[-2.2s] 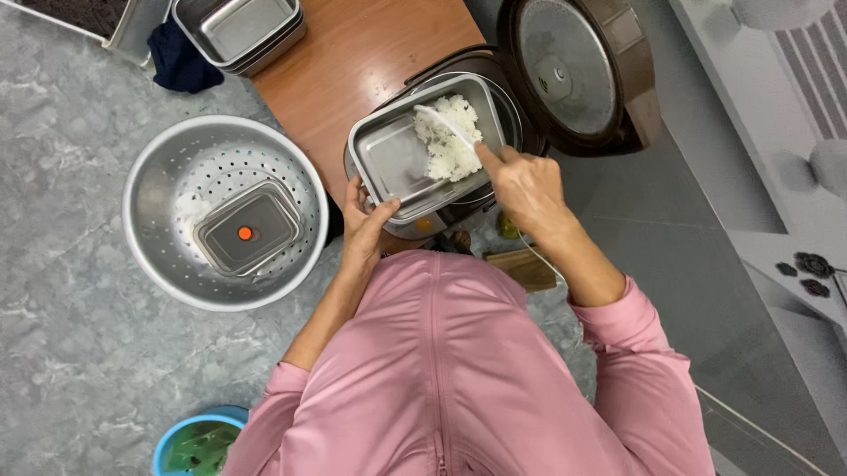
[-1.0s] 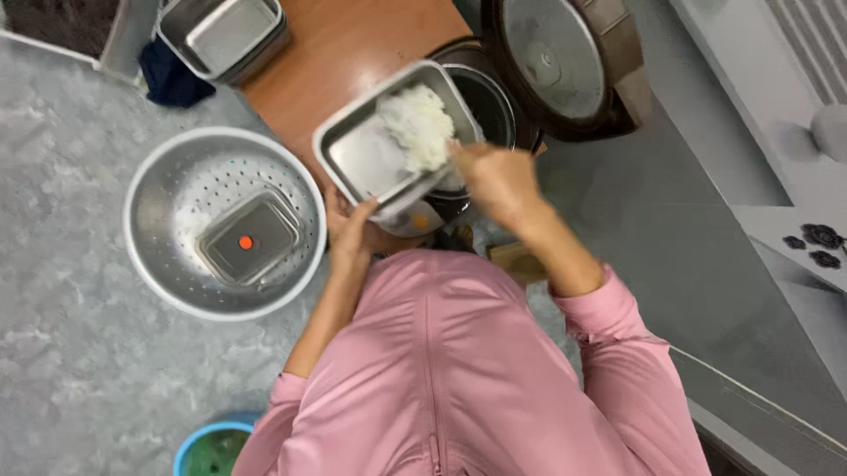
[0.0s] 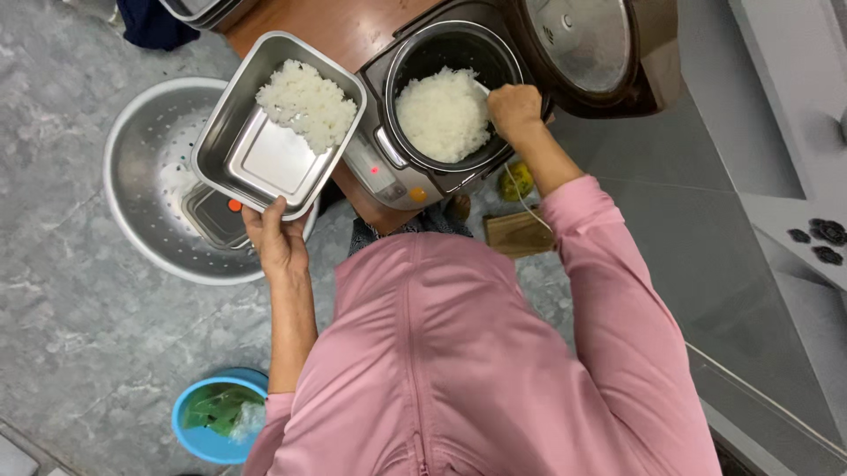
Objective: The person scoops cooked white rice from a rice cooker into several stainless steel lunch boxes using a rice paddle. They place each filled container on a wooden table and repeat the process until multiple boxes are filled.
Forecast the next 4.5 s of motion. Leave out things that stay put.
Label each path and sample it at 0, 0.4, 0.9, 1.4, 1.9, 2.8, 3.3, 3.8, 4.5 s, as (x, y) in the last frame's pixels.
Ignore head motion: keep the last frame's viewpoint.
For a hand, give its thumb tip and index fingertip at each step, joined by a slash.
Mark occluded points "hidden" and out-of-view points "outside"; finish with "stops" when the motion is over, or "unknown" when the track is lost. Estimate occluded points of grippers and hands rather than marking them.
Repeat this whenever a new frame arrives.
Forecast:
stainless steel lunch box: (279, 126) (283, 125) (283, 114) (304, 111) (372, 105) (380, 110) (380, 111) (374, 106) (285, 111)
white plastic rice paddle: (483, 93) (458, 146) (427, 126) (452, 101) (434, 98) (407, 120) (421, 91) (400, 126) (480, 95)
left hand: (281, 201)/(259, 185) (282, 200)/(258, 184) (280, 192)/(256, 176) (298, 184)/(271, 166) (347, 173)/(315, 141) (353, 175)/(326, 145) (354, 178)/(328, 148) (354, 177)/(316, 146) (284, 182)/(266, 171)
right hand: (502, 111)/(502, 113) (478, 156)/(478, 155) (436, 130)/(433, 126) (470, 127)/(465, 114) (460, 141)/(455, 115) (451, 157)/(437, 138) (456, 123)/(445, 105) (441, 163)/(432, 141) (506, 125)/(497, 114)

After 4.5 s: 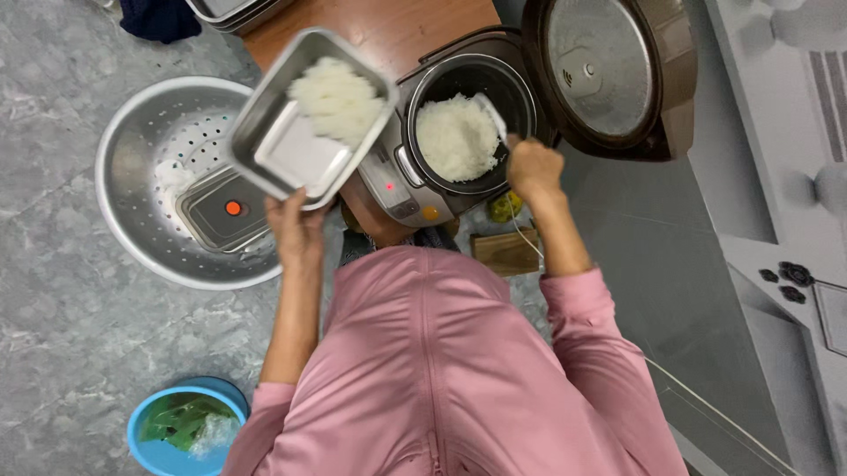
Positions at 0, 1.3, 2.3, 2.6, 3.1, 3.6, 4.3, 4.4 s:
stainless steel lunch box: (311, 119) (295, 273) (138, 466) outside outside outside outside outside
white plastic rice paddle: (496, 122) (479, 136) stops
left hand: (304, 189)/(284, 176) (289, 350)/(272, 333) outside outside outside outside outside outside
right hand: (520, 152)/(511, 140) (331, 326)/(322, 298) outside/(145, 475) outside outside outside outside outside

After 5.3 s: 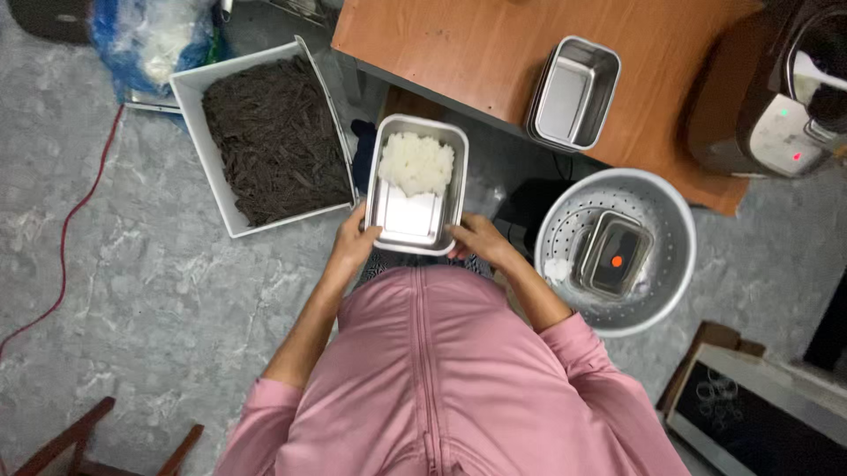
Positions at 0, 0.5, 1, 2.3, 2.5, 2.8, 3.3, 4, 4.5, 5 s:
stainless steel lunch box: (417, 184) (410, 136) (406, 32) (403, 13) (403, 13) (403, 13) hidden hidden hidden hidden
left hand: (378, 232)/(371, 205) (371, 154)/(366, 128) (373, 121)/(345, 101) (377, 194)/(381, 185) (409, 218)/(413, 209) (510, 275)/(514, 265) (618, 384)/(619, 380) (813, 353)/(811, 354) (781, 281)/(779, 276) (803, 242)/(800, 238)
right hand: (450, 233)/(447, 235) (430, 180)/(426, 181) (422, 58)/(422, 55) (494, 276)/(486, 280) (502, 322)/(499, 317) (506, 381)/(508, 371) outside outside/(846, 472) outside outside

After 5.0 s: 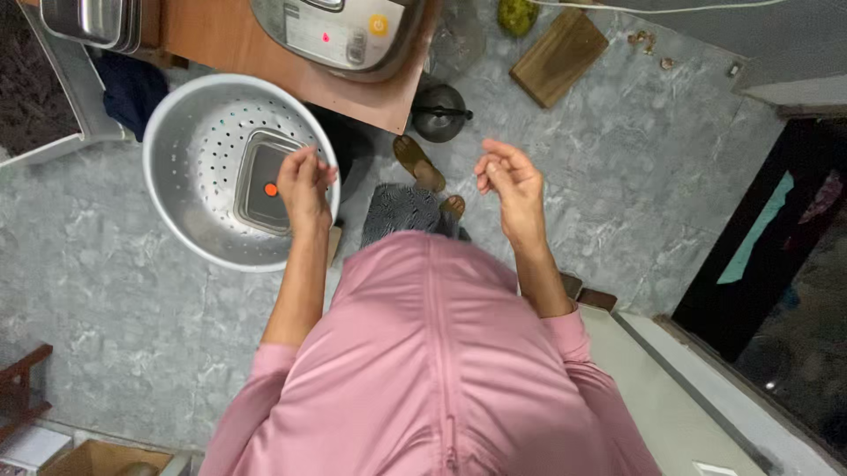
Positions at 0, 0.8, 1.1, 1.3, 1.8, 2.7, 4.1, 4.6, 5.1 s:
stainless steel lunch box: (83, 19) hidden hidden hidden hidden outside (244, 46) (242, 60) (250, 67)
left hand: (311, 156)/(313, 151) (305, 188)/(281, 176) (302, 170)/(294, 165) (281, 134)/(271, 135) unknown
right hand: (491, 164)/(485, 145) outside outside outside outside outside outside outside outside

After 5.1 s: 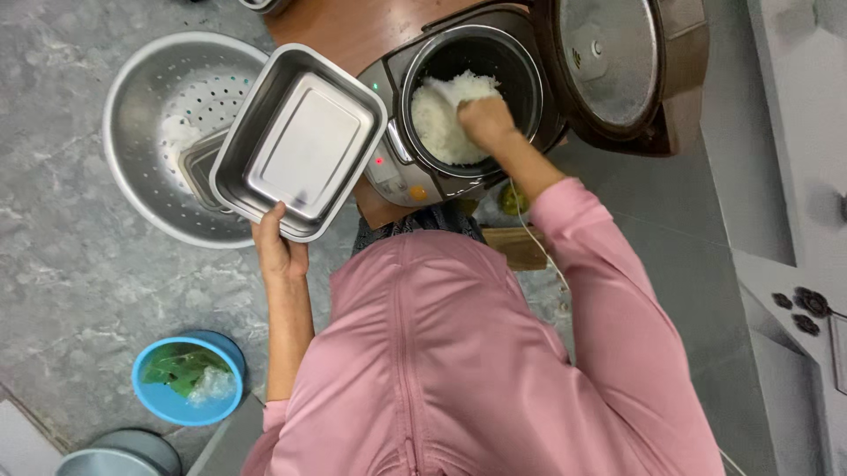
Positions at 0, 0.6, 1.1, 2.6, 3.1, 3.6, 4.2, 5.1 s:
stainless steel lunch box: (299, 141) (297, 136) (299, 125) (394, 115) (385, 113) (348, 105) (326, 122) (322, 122)
white plastic rice paddle: (447, 95) (457, 134) (440, 143) (447, 109) (442, 113) (509, 82) (449, 133) (445, 99)
left hand: (280, 206)/(262, 181) (280, 204)/(263, 179) (279, 190)/(256, 162) (360, 169)/(325, 135) (355, 172)/(318, 139) (329, 170)/(293, 145) (308, 184)/(277, 161) (303, 189)/(269, 164)
right hand: (475, 116)/(469, 113) (485, 154)/(483, 152) (448, 138)/(446, 139) (484, 151)/(483, 132) (472, 153)/(474, 134) (530, 115)/(530, 113) (481, 146)/(478, 146) (472, 124)/(470, 120)

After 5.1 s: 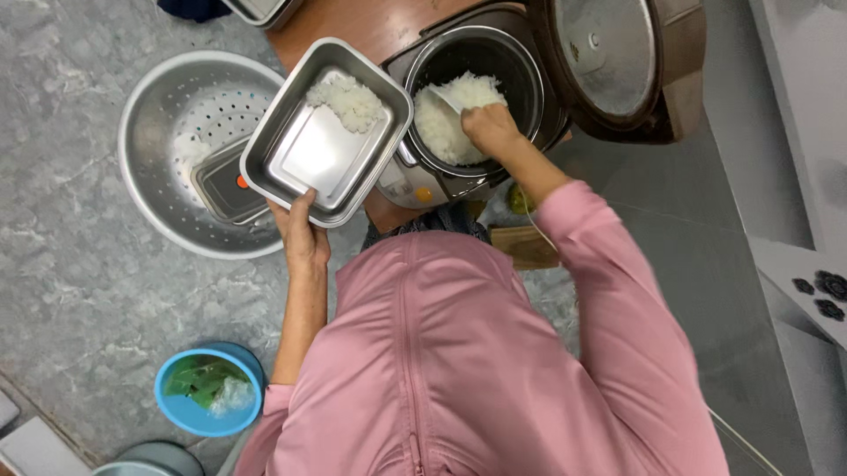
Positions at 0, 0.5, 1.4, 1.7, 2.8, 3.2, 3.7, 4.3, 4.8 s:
stainless steel lunch box: (327, 132) (316, 134) (364, 119) (401, 124) (406, 123) (414, 120) (416, 118) (316, 137) (305, 141)
white plastic rice paddle: (447, 103) (449, 145) (504, 114) (447, 108) (437, 124) (443, 135) (470, 103) (489, 108) (435, 98)
left hand: (311, 198)/(278, 176) (303, 197)/(271, 176) (343, 177)/(307, 149) (374, 178)/(333, 149) (380, 177)/(335, 146) (386, 177)/(342, 144) (387, 175)/(344, 145) (306, 200)/(272, 183) (295, 199)/(263, 183)
right hand: (476, 126)/(473, 122) (460, 154)/(459, 149) (524, 153)/(517, 136) (471, 146)/(468, 124) (479, 145)/(463, 129) (496, 153)/(481, 140) (511, 127)/(505, 120) (500, 133)/(499, 133) (461, 117)/(462, 118)

